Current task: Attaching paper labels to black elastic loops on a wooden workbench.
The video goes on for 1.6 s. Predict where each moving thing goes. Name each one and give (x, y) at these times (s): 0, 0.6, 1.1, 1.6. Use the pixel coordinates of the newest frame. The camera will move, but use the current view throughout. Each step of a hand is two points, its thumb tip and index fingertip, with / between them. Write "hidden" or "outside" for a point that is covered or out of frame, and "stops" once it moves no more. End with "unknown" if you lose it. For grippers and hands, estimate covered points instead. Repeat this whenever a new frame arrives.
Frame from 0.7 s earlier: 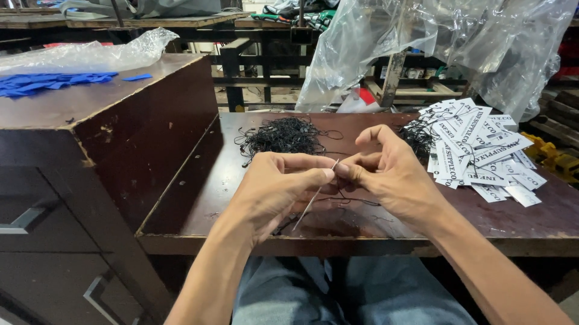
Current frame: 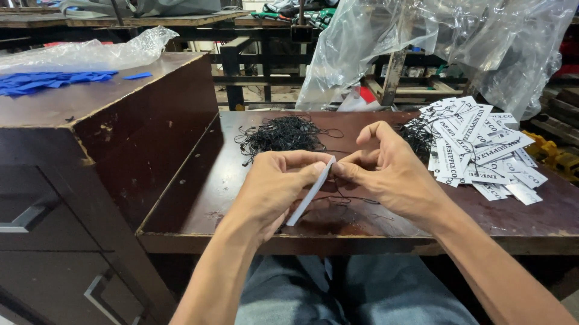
white printed paper label: (311, 191) (320, 189) (311, 161) (354, 144)
black elastic loop: (338, 179) (323, 160) (286, 141) (287, 137)
left hand: (331, 165)/(340, 163) (322, 154)/(324, 158) (287, 145)/(287, 151) (251, 144)/(253, 149)
right hand: (335, 165)/(356, 148) (327, 170)/(317, 154) (327, 190)/(321, 176) (378, 166)/(371, 151)

